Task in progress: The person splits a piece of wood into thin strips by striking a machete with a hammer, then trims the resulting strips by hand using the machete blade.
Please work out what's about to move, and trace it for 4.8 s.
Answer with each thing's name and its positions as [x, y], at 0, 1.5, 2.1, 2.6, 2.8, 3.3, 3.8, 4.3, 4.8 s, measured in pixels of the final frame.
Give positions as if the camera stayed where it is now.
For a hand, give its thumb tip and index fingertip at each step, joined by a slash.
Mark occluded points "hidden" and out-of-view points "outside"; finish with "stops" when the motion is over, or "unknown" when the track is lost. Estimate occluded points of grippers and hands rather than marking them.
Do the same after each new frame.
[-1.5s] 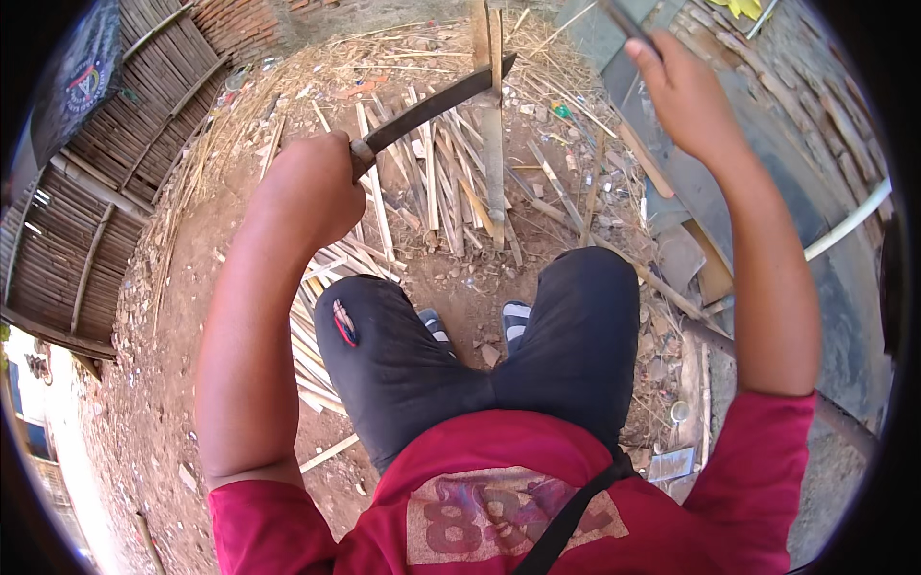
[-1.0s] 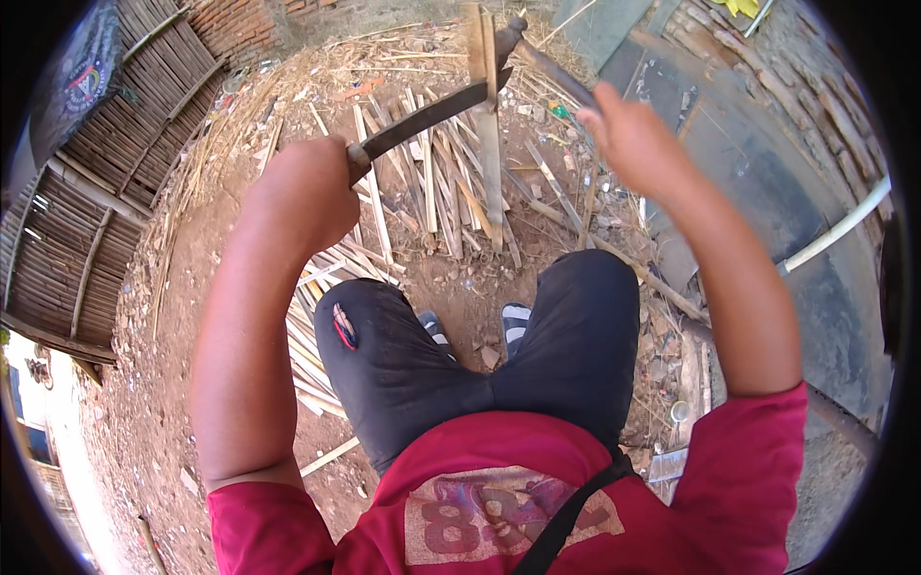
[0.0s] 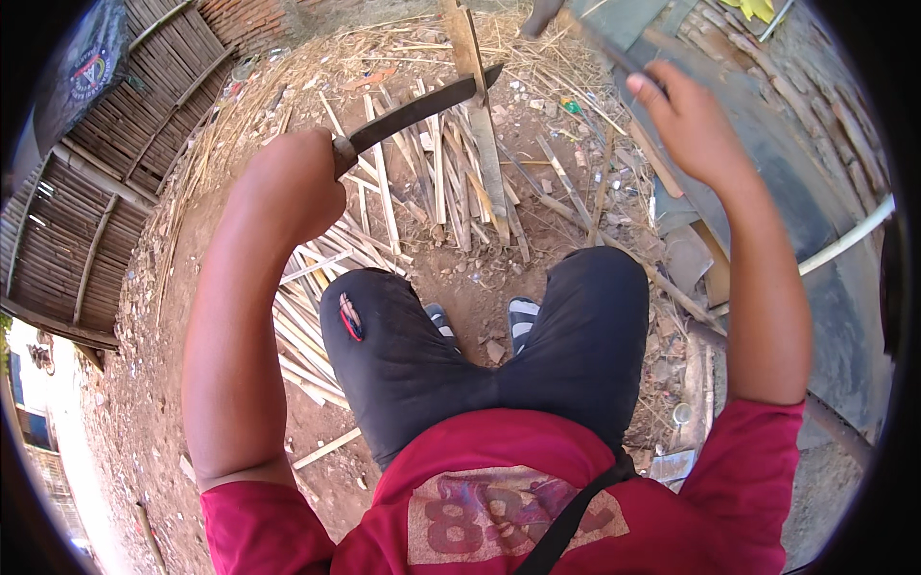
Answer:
machete with dark blade: [407, 114] [410, 111] [413, 106] [418, 110] [423, 113] [432, 126] [441, 137] [427, 134] [429, 125]
hammer with dark handle: [600, 40] [562, 79] [536, 105] [590, 40] [517, 92] [540, 64] [566, 46] [654, 41] [566, 63]
left hand: [316, 186]/[318, 173] [322, 182]/[330, 166] [335, 173]/[341, 159] [346, 174]/[347, 163] [354, 184]/[357, 172] [363, 198]/[368, 187] [372, 209]/[372, 199] [357, 190]/[348, 182] [369, 176]/[345, 176]
right hand: [627, 79]/[641, 85] [597, 102]/[617, 112] [574, 134]/[593, 128] [598, 74]/[611, 69] [560, 121]/[580, 123] [575, 110]/[598, 113] [573, 106]/[597, 106] [659, 105]/[650, 95] [594, 139]/[583, 94]

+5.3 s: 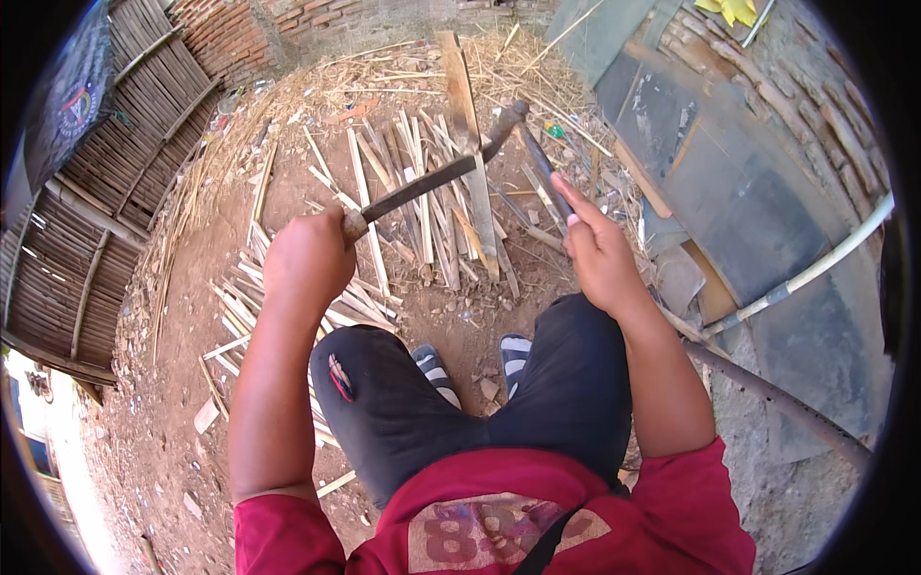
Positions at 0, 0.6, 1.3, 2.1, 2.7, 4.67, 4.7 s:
machete with dark blade: [417, 187] [425, 203] [428, 211] [437, 214] [442, 216] [461, 224] [460, 225]
hammer with dark handle: [540, 158] [588, 128] [568, 141] [562, 166] [529, 188] [547, 202] [558, 197]
weathered wooden plank: [468, 144] [472, 155] [467, 156] [470, 156] [484, 155] [493, 174] [493, 175]
left hand: [344, 238]/[332, 235] [355, 257]/[347, 253] [360, 262]/[355, 259] [378, 257]/[364, 257] [385, 251]/[371, 250] [417, 256]/[400, 252] [418, 258]/[401, 254]
right hand: [572, 217]/[552, 178] [612, 207]/[597, 156] [601, 212]/[580, 172] [597, 224]/[577, 185] [579, 235]/[554, 200] [581, 239]/[563, 204] [585, 238]/[568, 203]

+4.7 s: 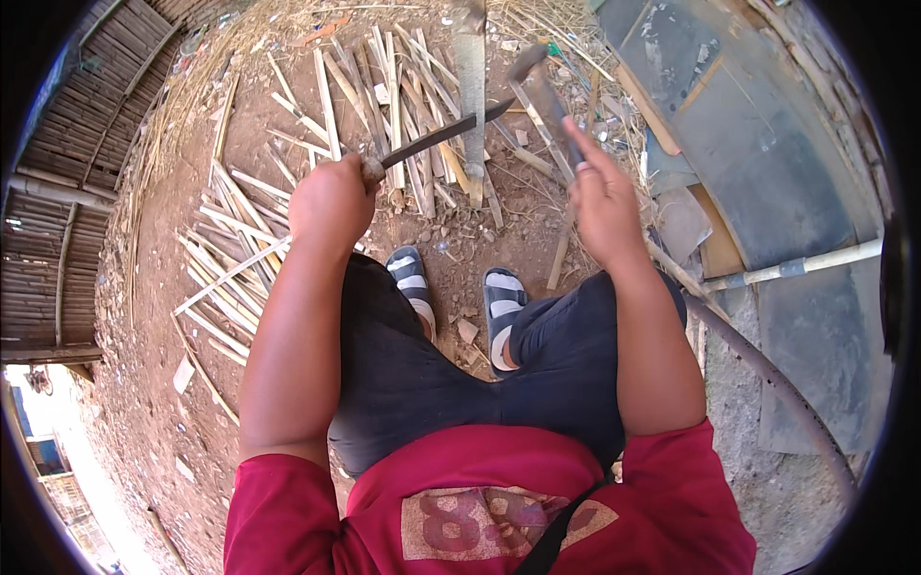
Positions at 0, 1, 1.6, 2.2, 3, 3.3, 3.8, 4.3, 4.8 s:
machete with dark blade: [427, 141] [430, 148] [432, 151] [435, 155] [432, 161] [440, 158] [428, 161] [430, 158] [422, 156]
hammer with dark handle: [557, 109] [525, 135] [553, 95] [528, 134] [524, 110] [518, 139] [544, 103] [565, 96] [531, 113]
weathered wooden plank: [471, 79] [466, 74] [469, 79] [469, 76] [468, 80] [470, 68] [459, 81] [456, 75] [450, 86]
left hand: [374, 183]/[353, 180] [381, 185]/[367, 175] [382, 196]/[369, 184] [381, 192]/[372, 181] [378, 199]/[374, 191] [383, 196]/[384, 184] [377, 201]/[376, 192] [387, 200]/[377, 186] [386, 201]/[366, 195]
right hand: [590, 165]/[570, 118] [553, 179]/[534, 144] [558, 171]/[550, 122] [550, 177]/[547, 137] [544, 167]/[535, 128] [542, 174]/[534, 140] [555, 159]/[557, 158] [568, 141]/[575, 157] [529, 160]/[540, 177]

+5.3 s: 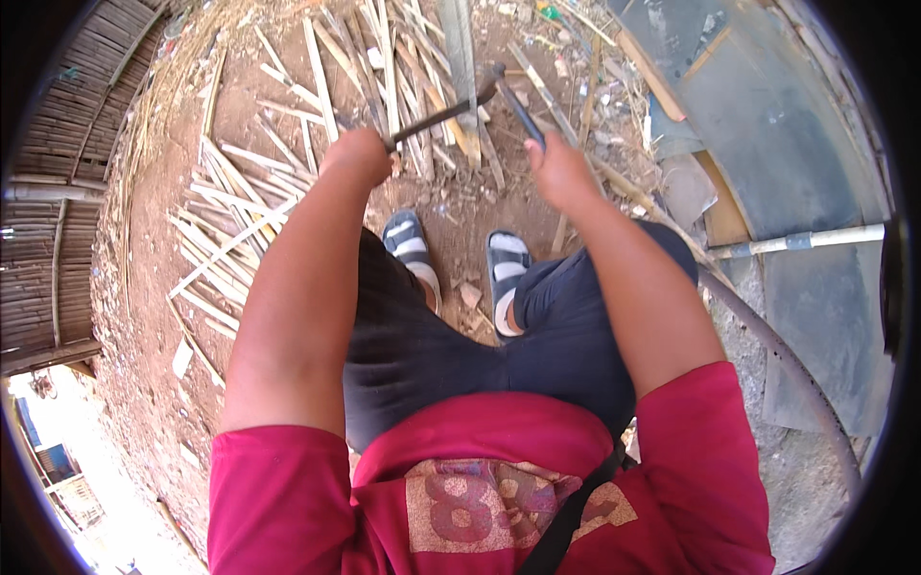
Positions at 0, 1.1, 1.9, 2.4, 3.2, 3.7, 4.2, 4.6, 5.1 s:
machete with dark blade: [430, 121] [440, 125] [439, 128] [445, 128] [451, 138] [449, 140] [441, 143] [446, 143] [439, 149]
hammer with dark handle: [518, 109] [527, 99] [519, 120] [533, 111] [531, 135] [521, 118] [542, 100] [528, 138] [528, 116]
weathered wooden plank: [459, 49] [479, 55] [468, 52] [477, 46] [481, 47] [485, 51] [467, 50] [466, 52] [451, 62]
left hand: [390, 164]/[372, 159] [397, 166]/[384, 162] [397, 165]/[384, 159] [401, 162]/[387, 157] [412, 171]/[397, 167] [406, 173]/[394, 166] [402, 175]/[388, 171] [406, 173]/[391, 168] [395, 179]/[386, 173]
right hand: [531, 139]/[546, 148] [538, 132]/[553, 140] [536, 145]/[552, 156] [543, 135]/[560, 141] [546, 152]/[559, 161] [527, 144]/[542, 156] [542, 127]/[554, 141] [532, 158]/[543, 171] [527, 142]/[541, 154]

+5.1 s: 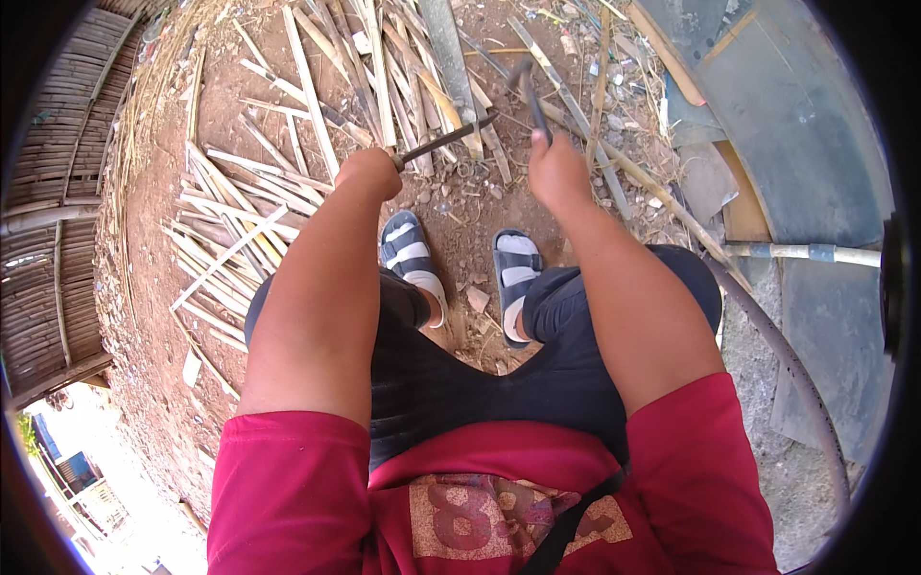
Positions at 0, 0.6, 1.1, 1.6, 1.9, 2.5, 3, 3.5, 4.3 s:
machete with dark blade: [436, 142] [433, 146] [436, 155] [436, 157] [429, 159] [441, 152] [447, 150] [438, 113] [398, 141]
hammer with dark handle: [535, 105] [503, 128] [509, 147] [498, 133] [496, 153] [506, 56] [497, 45] hidden hidden
weathered wooden plank: [443, 43] [428, 45] [413, 46] [411, 55] [401, 63] [444, 66] [476, 55] [482, 71] [407, 67]
left hand: [389, 180]/[380, 173] [395, 183]/[385, 176] [401, 186]/[386, 178] [399, 192]/[384, 183] [398, 193]/[382, 187] [411, 189]/[397, 178] [417, 182]/[400, 172] [388, 152]/[378, 140] [359, 176]/[344, 168]
right hand: [536, 136]/[551, 147] [519, 161]/[532, 167] [520, 165]/[536, 178] [512, 151]/[524, 159] [515, 176]/[529, 181] [449, 89]/[496, 92] [459, 70]/[489, 61] [464, 4]/outside [476, 35]/[502, 48]

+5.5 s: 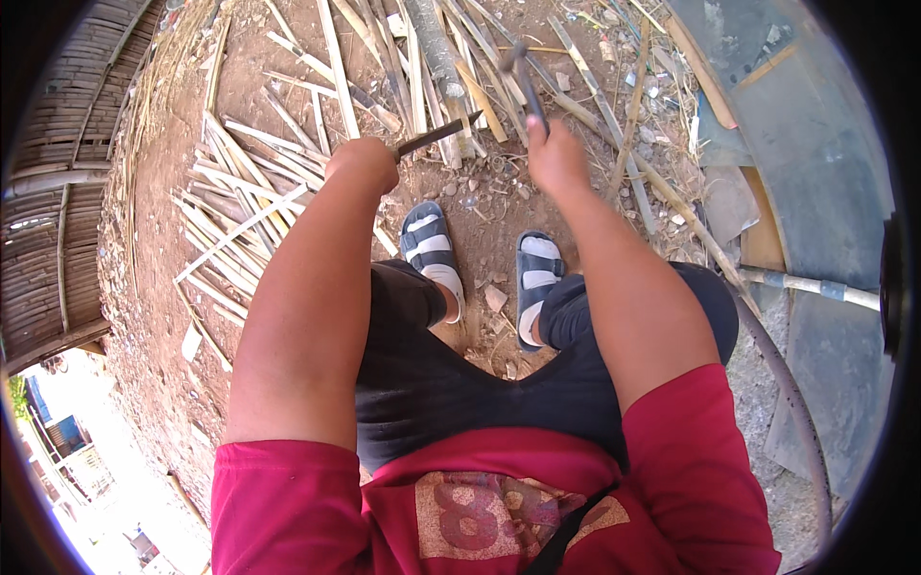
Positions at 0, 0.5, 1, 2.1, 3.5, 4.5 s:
machete with dark blade: [429, 137] [427, 143] [436, 141] [420, 208] [420, 36] [757, 227]
hammer with dark handle: [530, 93] [524, 72] [533, 76] [494, 168] [682, 301] hidden
weathered wooden plank: [433, 46] [417, 42] [458, 47] [394, 48] [643, 31] [643, 31]
left hand: [379, 173]/[377, 167] [378, 180]/[380, 170] [391, 176]/[382, 170] [380, 212]/[376, 204] [392, 98]/[367, 113] [795, 199]/[759, 184]
right hand: [529, 119]/[541, 134] [521, 107]/[533, 121] [527, 114]/[535, 129] [505, 186]/[519, 196] [675, 320]/[673, 328] [724, 258]/[725, 199]

